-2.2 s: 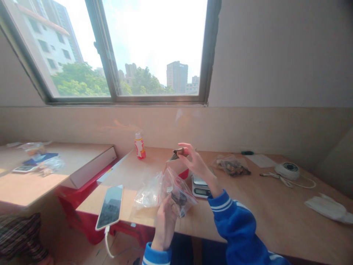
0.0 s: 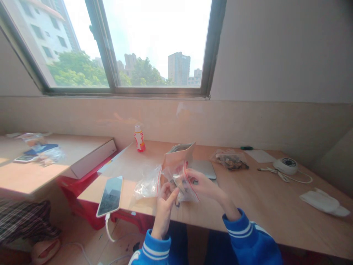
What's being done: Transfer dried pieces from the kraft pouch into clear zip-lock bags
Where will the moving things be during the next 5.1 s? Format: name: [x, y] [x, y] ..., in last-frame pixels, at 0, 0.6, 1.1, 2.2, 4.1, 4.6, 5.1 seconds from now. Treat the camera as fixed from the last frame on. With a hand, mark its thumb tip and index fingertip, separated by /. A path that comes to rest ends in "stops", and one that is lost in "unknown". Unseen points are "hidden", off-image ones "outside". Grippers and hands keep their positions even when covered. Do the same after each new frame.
clear zip-lock bag with red seal: [180, 184] [179, 183] [167, 175] [175, 175] [181, 182] [137, 176] [143, 175]
bunch of brown dried pieces: hidden hidden hidden hidden [178, 177] [191, 144] hidden
left hand: [178, 189]/[176, 181] [174, 186]/[172, 176] [161, 184]/[160, 177] [168, 188]/[165, 175] [164, 185]/[165, 178] [120, 188]/[119, 182] [125, 188]/[123, 182]
right hand: [183, 185]/[181, 185] [183, 185]/[183, 181] [186, 142]/[188, 139] [183, 170]/[181, 173] [181, 184]/[176, 172] [190, 153]/[187, 146] [184, 149]/[178, 146]

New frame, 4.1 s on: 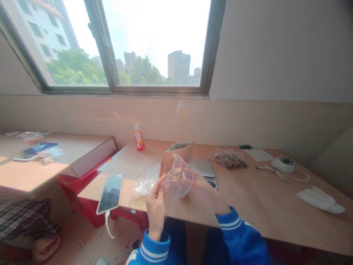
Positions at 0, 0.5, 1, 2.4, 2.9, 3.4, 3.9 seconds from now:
clear zip-lock bag with red seal: [179, 180] [137, 174] [143, 173] [147, 178] stops
clear zip-lock bag with red seal: [229, 159] [229, 159] [229, 159] [231, 158] [231, 157] [221, 178] [184, 184]
bunch of brown dried pieces: [176, 175] [190, 143] hidden hidden hidden hidden hidden
left hand: [163, 183]/[164, 176] [119, 186]/[118, 180] [124, 186]/[123, 180] [142, 178]/[140, 173] [151, 171]/[152, 168] [192, 185]/[190, 174] [194, 185]/[189, 191]
right hand: [180, 182]/[174, 170] [189, 152]/[186, 145] [183, 148]/[177, 145] [229, 168]/[225, 161] [230, 169]/[225, 166] [234, 169]/[231, 167] [198, 182]/[196, 182]

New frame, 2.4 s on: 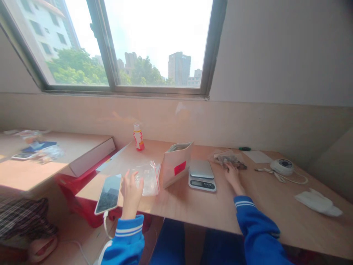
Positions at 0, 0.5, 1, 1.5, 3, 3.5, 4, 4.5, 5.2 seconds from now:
clear zip-lock bag with red seal: [230, 160] [230, 159] [221, 179] [183, 185] [218, 188] [198, 185] [195, 187] [197, 187] [186, 185]
left hand: [141, 178]/[140, 173] [150, 171]/[152, 168] [192, 186]/[189, 175] [193, 186]/[188, 192] [199, 198]/[200, 209] [184, 186]/[190, 178] [184, 185]/[187, 178] [186, 187]/[187, 180] [181, 185]/[184, 178]
right hand: [228, 169]/[224, 162] [229, 171]/[224, 167] [234, 170]/[230, 169] [198, 183]/[196, 183] [241, 181]/[244, 186] [218, 180]/[219, 177] [200, 187]/[200, 176] [196, 184]/[199, 176] [192, 183]/[194, 183]

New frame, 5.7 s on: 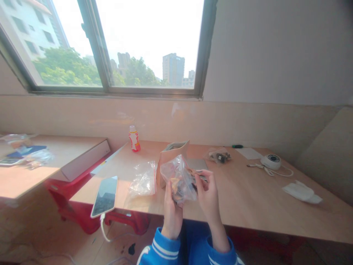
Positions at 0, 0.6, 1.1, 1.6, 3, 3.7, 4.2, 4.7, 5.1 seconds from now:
clear zip-lock bag with red seal: [179, 180] [152, 179] [155, 178] [165, 176] [166, 178] [178, 177] [175, 175] [171, 176] [164, 175]
clear zip-lock bag of dried pieces: [221, 157] [221, 157] [221, 157] [221, 157] hidden [221, 165] stops
bunch of brown dried pieces: [194, 176] [183, 149] hidden hidden hidden hidden hidden hidden hidden
left hand: [173, 183]/[176, 175] [141, 185]/[142, 175] [141, 185]/[147, 173] [158, 188]/[155, 171] [157, 189]/[159, 175] [171, 184]/[169, 174] [172, 184]/[168, 175] [174, 184]/[169, 176] [169, 183]/[165, 177]
right hand: [196, 176]/[198, 175] [179, 142]/[177, 138] [174, 138]/[172, 134] [182, 161]/[179, 161] unknown

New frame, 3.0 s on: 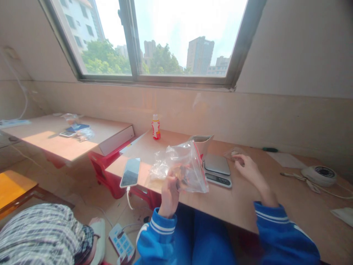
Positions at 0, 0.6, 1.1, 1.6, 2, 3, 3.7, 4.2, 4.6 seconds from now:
clear zip-lock bag with red seal: [186, 168] [199, 169] [196, 166] [191, 167] [184, 165] [179, 158] [196, 165] [167, 159] [186, 166]
bunch of brown dried pieces: hidden hidden hidden hidden hidden hidden [193, 173] [203, 138] hidden
left hand: [177, 176]/[179, 164] [192, 175]/[189, 165] [193, 174]/[189, 165] [195, 175]/[189, 167] [188, 173]/[184, 167] [179, 172]/[176, 161] [187, 172]/[182, 168] [164, 169]/[161, 164] [180, 172]/[177, 166]

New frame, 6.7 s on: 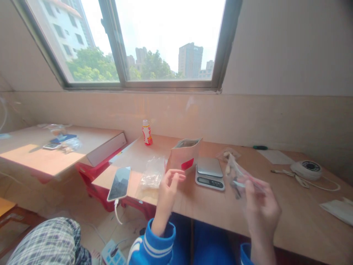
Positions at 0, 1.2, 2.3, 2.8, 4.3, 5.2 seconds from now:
clear zip-lock bag of dried pieces: [242, 181] [191, 200] [188, 192] [189, 193] [203, 186] [191, 184]
left hand: [180, 172]/[182, 174] [192, 182]/[193, 194] [188, 183]/[190, 194] [188, 184]/[191, 195] [184, 182]/[193, 185] [186, 184]/[188, 174]
right hand: [247, 181]/[245, 179] [193, 188]/[193, 194] [193, 187]/[193, 193] [192, 190]/[193, 189] [228, 178]/[227, 180] [197, 193]/[196, 175]

